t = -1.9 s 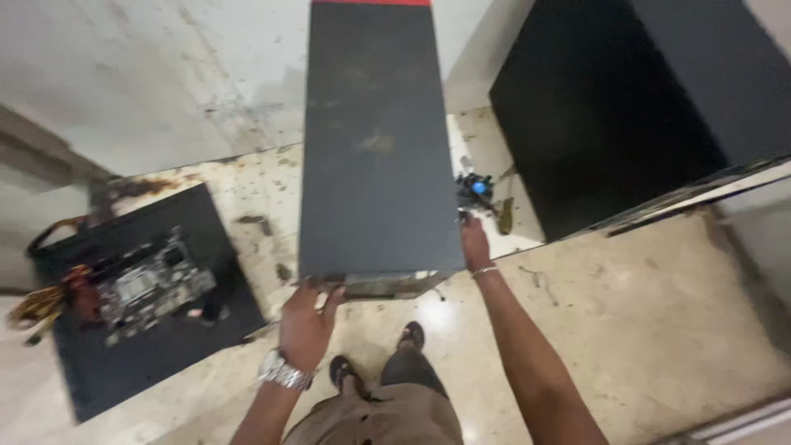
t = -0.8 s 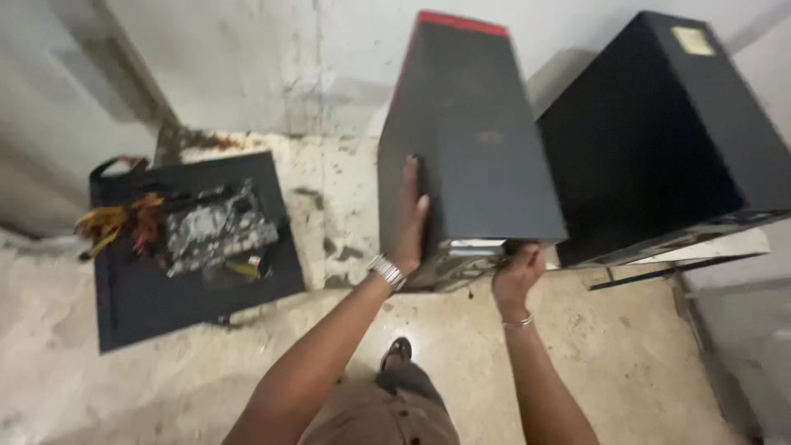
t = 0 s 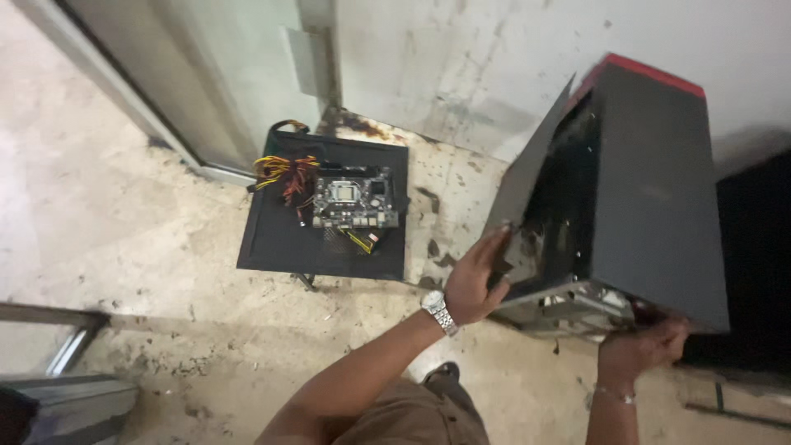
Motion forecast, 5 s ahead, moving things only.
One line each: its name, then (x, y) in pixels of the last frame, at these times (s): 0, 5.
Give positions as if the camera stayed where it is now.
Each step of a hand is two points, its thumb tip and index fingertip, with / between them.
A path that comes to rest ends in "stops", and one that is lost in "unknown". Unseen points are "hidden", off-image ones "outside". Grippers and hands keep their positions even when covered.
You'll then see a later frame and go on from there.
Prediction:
black computer tower case: (618, 204) (536, 261)
red and black front panel: (649, 74) (531, 166)
left hand: (511, 279)/(504, 228) (503, 335)/(490, 334)
right hand: (679, 323)/(655, 325) (643, 266)/(647, 263)

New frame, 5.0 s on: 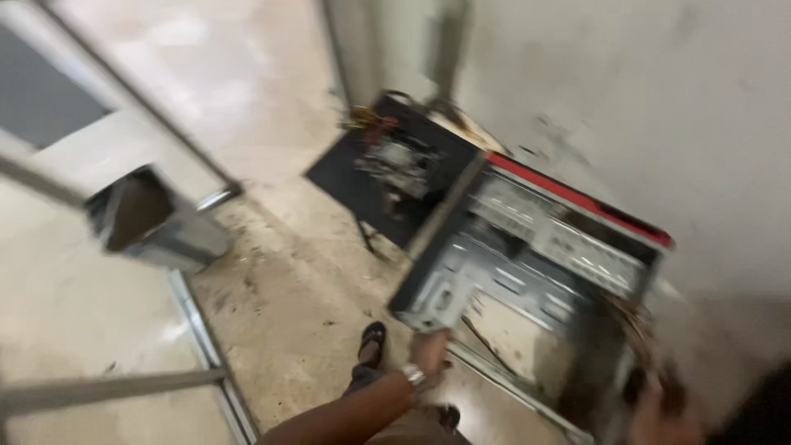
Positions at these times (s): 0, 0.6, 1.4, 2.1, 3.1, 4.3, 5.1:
black computer tower case: (531, 297) (503, 296) (548, 243) (590, 183) (579, 196) (621, 222) (610, 224)
silver optical drive: hidden (519, 161) (768, 148) outside (574, 418) (562, 444) outside
red and black front panel: (578, 200) (562, 206) (719, 236) (781, 284) (588, 384) (595, 342) (605, 338)
left hand: (453, 337)/(448, 333) (407, 363)/(425, 345) (419, 236)/(427, 238) (477, 146)/(487, 128) (540, 93)/(538, 98) (576, 257)/(555, 196) (535, 412)/(542, 388)
right hand: (655, 375)/(669, 378) (629, 282)/(649, 243) (686, 373)/(753, 372) (648, 386)/(671, 387) (495, 336)/(489, 321) outside outside

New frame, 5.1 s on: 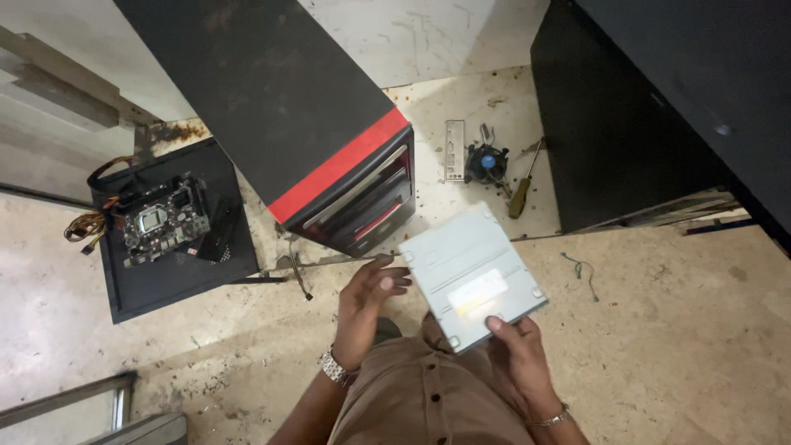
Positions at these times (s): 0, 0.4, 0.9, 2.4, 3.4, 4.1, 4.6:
black computer tower case: (278, 105) (278, 105) (272, 98) (282, 81) (209, 109) (259, 106) (251, 78)
silver optical drive: (472, 276) (402, 253) (400, 241) (402, 207) (459, 233) (417, 249) (441, 275)
red and black front panel: (352, 192) (352, 192) (337, 173) (383, 147) (335, 219) (366, 223) (405, 201)
left hand: (392, 281)/(394, 256) (276, 258)/(283, 245) (251, 208)/(249, 165) (283, 136)/(278, 127) (281, 183)/(257, 174) (280, 178)/(326, 140) (314, 196)/(331, 173)
right hand: (488, 320)/(485, 297) (431, 298)/(428, 277) (430, 285)/(426, 262) (420, 221)/(414, 219) (461, 238)/(470, 212) (420, 215)/(421, 203) (402, 199)/(403, 200)

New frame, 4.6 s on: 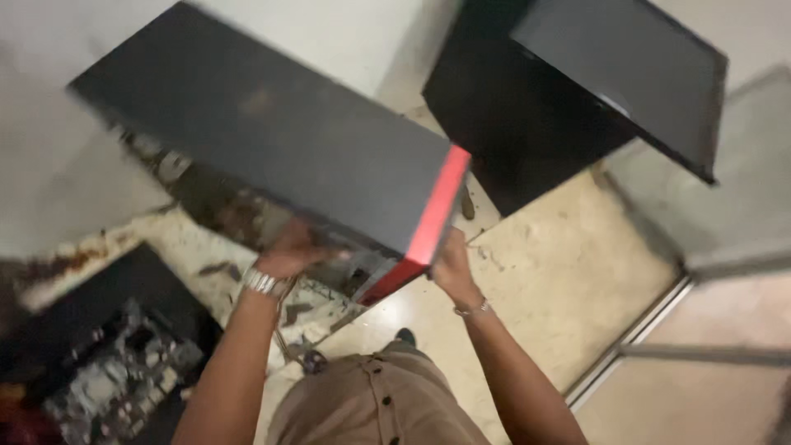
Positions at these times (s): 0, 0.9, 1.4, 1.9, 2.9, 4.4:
black computer tower case: (272, 155) (361, 129) (391, 134) (391, 134) (298, 133) (223, 150)
silver optical drive: (486, 276) (512, 298) (452, 245) (441, 230) stops
red and black front panel: (426, 229) (431, 213) (423, 217) (423, 217) (415, 229) (323, 252)
left hand: (325, 260)/(327, 234) (328, 251)/(307, 210) (347, 318)/(348, 312) (382, 274)/(327, 254) (380, 213)/(378, 185) (384, 227)/(409, 127)
right hand: (436, 225)/(427, 228) (552, 314)/(533, 298) (475, 256)/(469, 254) (470, 233)/(473, 253) (454, 248)/(445, 230) (367, 279)/(355, 276)

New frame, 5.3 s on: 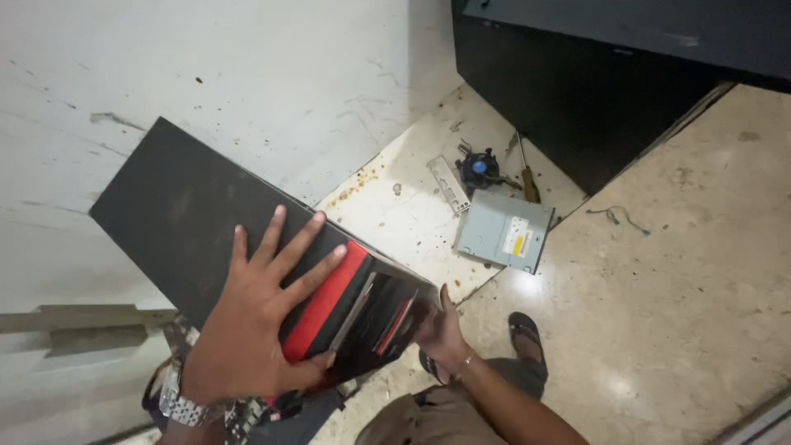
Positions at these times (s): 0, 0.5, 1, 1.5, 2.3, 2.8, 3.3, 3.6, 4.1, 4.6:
black computer tower case: (235, 235) (240, 229) (246, 218) (268, 239) (268, 239) (309, 203) (263, 193) (262, 251) (301, 239) (298, 237)
red and black front panel: (365, 315) (386, 327) (422, 345) (427, 404) (444, 349) (438, 348) (452, 331) (448, 310) (447, 337) (429, 347)
left hand: (341, 357)/(346, 247) (365, 367)/(370, 257) (310, 339)/(324, 258) outside/(293, 442) outside/(364, 431) (396, 443)/(349, 423) (393, 424)/(351, 390) (395, 392)/(352, 358) (398, 413)/(355, 372) (378, 409)/(332, 376)
right hand: (445, 284)/(406, 288) (455, 294)/(427, 298) (522, 328)/(510, 330) (510, 301)/(500, 304) (457, 304)/(438, 259) (377, 235)/(370, 227) (338, 201)/(335, 177) (286, 276)/(254, 269) (286, 331)/(263, 330) (294, 345)/(270, 338)

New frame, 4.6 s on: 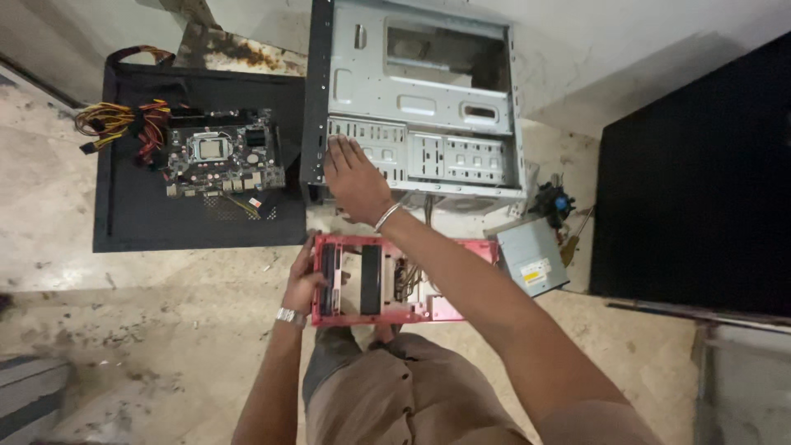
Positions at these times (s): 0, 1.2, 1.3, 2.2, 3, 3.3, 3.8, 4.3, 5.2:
black computer tower case: (414, 105) (437, 170) stops
red and black front panel: (402, 282) (414, 261) (411, 261) (416, 251) (412, 250) (407, 247) (418, 245) stops
left hand: (333, 287)/(319, 230) (338, 256)/(319, 234) (335, 276)/(313, 271) (411, 307)/(404, 294) (443, 295)/(438, 267) (427, 265)/(427, 265) (434, 256)/(429, 261) (440, 255)/(439, 256) (446, 271)/(443, 254)
right hand: (336, 179)/(328, 154) (486, 301)/(492, 295) (491, 295)/(496, 290) (463, 280)/(457, 271) (477, 259)/(476, 254) (486, 298)/(487, 299) (484, 293)/(484, 297) stops

